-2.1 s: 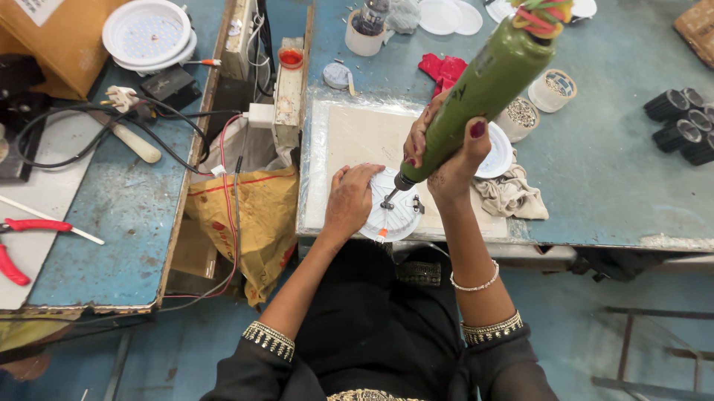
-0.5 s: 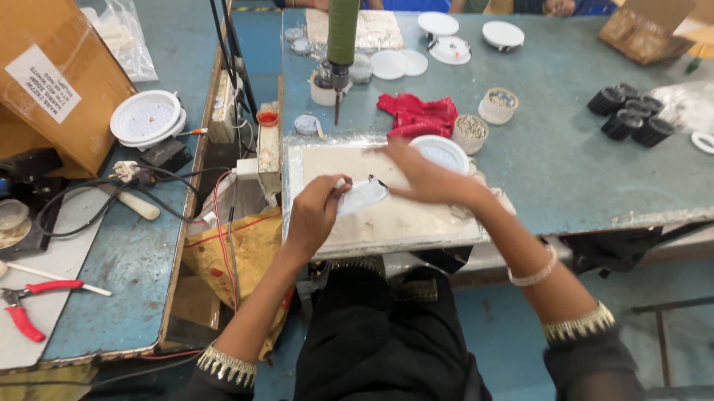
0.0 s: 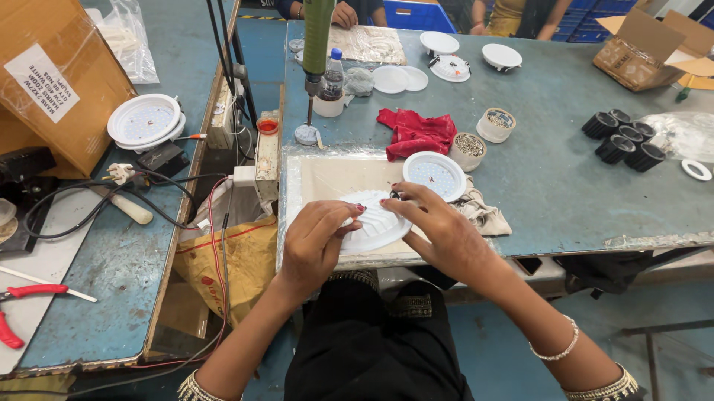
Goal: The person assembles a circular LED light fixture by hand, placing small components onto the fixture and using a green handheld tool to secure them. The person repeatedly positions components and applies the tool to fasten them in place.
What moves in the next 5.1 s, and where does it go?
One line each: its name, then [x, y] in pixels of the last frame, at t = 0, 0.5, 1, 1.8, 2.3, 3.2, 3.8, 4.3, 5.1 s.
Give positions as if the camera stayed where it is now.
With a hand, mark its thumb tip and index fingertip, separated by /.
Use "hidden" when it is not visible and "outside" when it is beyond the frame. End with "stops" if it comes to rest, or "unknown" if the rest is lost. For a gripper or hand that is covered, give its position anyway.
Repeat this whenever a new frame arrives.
green electric screwdriver: [317, 33] [317, 33] [317, 33] [317, 33] [317, 33] hidden [386, 105] [381, 108] [379, 111]
round white LED fixture: [369, 221] [405, 239] [385, 109] [355, 95] stops
round white LED fixture: [434, 176] [434, 176] [434, 176] [430, 175] [402, 170] [344, 235] stops
left hand: [350, 221]/[353, 210] [317, 217]/[322, 210] [316, 234]/[313, 229] [312, 228]/[307, 228] [306, 230]/[302, 229] [359, 268]/[323, 202] [359, 262]/[328, 204] stops
right hand: [401, 234]/[384, 202] [412, 214]/[427, 212] [409, 110]/[409, 117] [426, 209]/[430, 197] [428, 173]/[427, 170] unknown

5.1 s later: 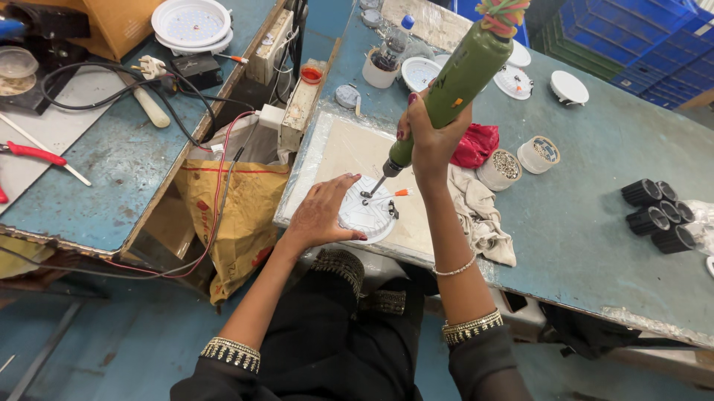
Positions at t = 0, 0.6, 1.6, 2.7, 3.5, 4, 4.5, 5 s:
green electric screwdriver: [450, 95] [454, 90] [459, 86] [450, 98] [453, 42] [394, 37] stops
small black cable clamp: [366, 197] [366, 197] [366, 197] [366, 197] [366, 197] [369, 203] [381, 213] [394, 224]
left hand: [366, 240]/[356, 174] [365, 226]/[359, 177] [356, 196]/[355, 192] [351, 193]/[350, 192] [347, 190]/[344, 188] [367, 205]/[365, 202] [366, 202]/[364, 195] [373, 221]/[376, 215]
right hand: [415, 99]/[431, 89] [419, 93]/[434, 82] [424, 91]/[440, 79] [417, 95]/[434, 86] [443, 85]/[458, 71] [375, 206]/[371, 199] [388, 208]/[386, 205] [400, 224]/[398, 218]

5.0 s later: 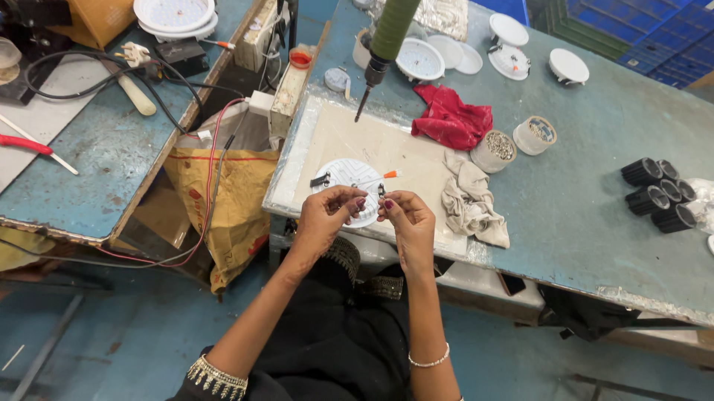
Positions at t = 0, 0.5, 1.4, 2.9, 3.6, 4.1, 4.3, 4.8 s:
small black cable clamp: [382, 203] [379, 219] [379, 233] [425, 186] stops
left hand: [361, 200]/[364, 195] [373, 228]/[373, 219] [372, 237]/[377, 228] [367, 222]/[343, 170] [343, 196]/[341, 172] [350, 221]/[356, 172] [350, 230]/[355, 170] [351, 227]/[356, 170]
right hand: [389, 203]/[387, 197] [388, 224]/[386, 219] [383, 235]/[387, 234] [384, 221]/[382, 202] [357, 185]/[356, 179] [358, 188]/[359, 180] [357, 184]/[366, 179] [362, 189]/[370, 188]

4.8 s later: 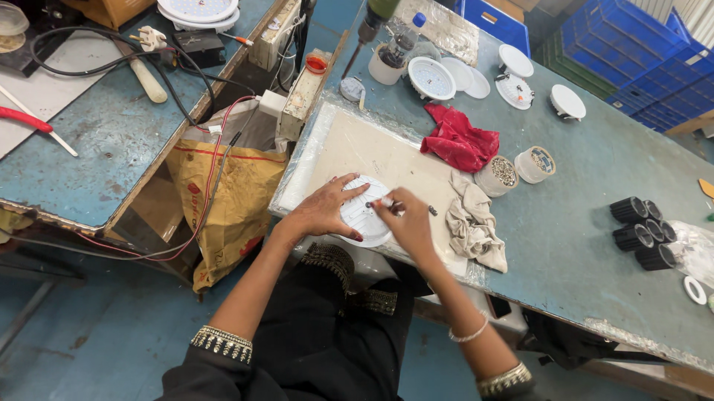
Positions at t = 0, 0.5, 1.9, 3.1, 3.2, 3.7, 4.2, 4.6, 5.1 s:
green electric screwdriver: [379, 11] [379, 11] [379, 11] [475, 28] [485, 30] [456, 71] [454, 83] [462, 104] [512, 119]
left hand: [359, 243]/[368, 185] [357, 234]/[371, 211] [357, 234]/[369, 218] stops
right hand: [374, 206]/[382, 205] [363, 235]/[367, 225] [374, 208]/[374, 202] unknown

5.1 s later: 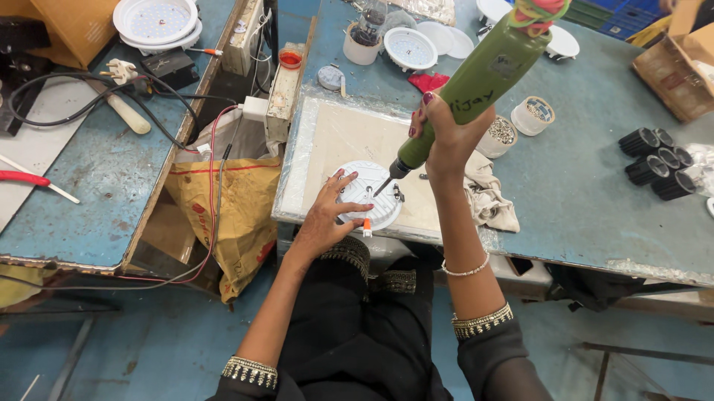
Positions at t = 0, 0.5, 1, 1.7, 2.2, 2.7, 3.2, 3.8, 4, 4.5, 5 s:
green electric screwdriver: [473, 91] [465, 98] [446, 88] [461, 78] [448, 83] [455, 100] [450, 97] [444, 85] [446, 88] [434, 80] [436, 72]
right hand: [431, 96]/[440, 93] [424, 102]/[437, 96] [413, 98]/[427, 91] [426, 88]/[437, 85] [416, 94]/[432, 86] [416, 110]/[426, 108] [415, 110]/[434, 94] [409, 100]/[428, 92] [409, 102]/[426, 88] [405, 94]/[417, 89] [413, 80]/[421, 76]

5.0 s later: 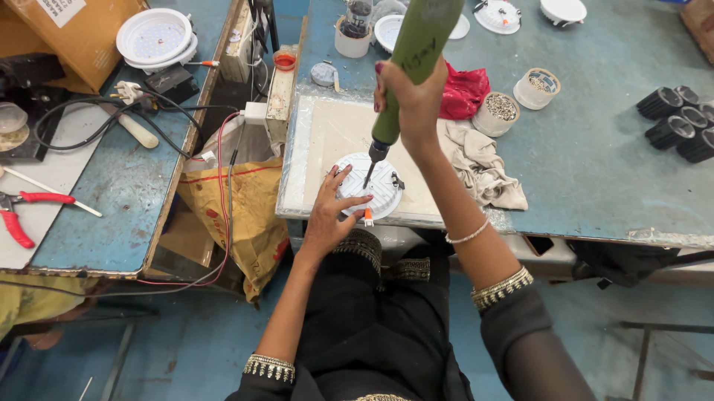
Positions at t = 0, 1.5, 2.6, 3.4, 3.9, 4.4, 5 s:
green electric screwdriver: [415, 53] [417, 64] [430, 20] hidden hidden [394, 37] [394, 37]
small black cable clamp: hidden hidden [418, 165] [413, 163] [359, 181] [357, 181] [361, 185]
left hand: [362, 215]/[370, 197] [366, 216]/[369, 199] [360, 215]/[366, 200] [368, 216]/[368, 200] [368, 214]/[367, 202] [365, 215]/[367, 201] [348, 203]/[359, 190]
right hand: [384, 64]/[393, 59] [378, 79]/[386, 77] [438, 38]/[443, 19] [413, 166]/[416, 161] [368, 187]/[366, 181] stops

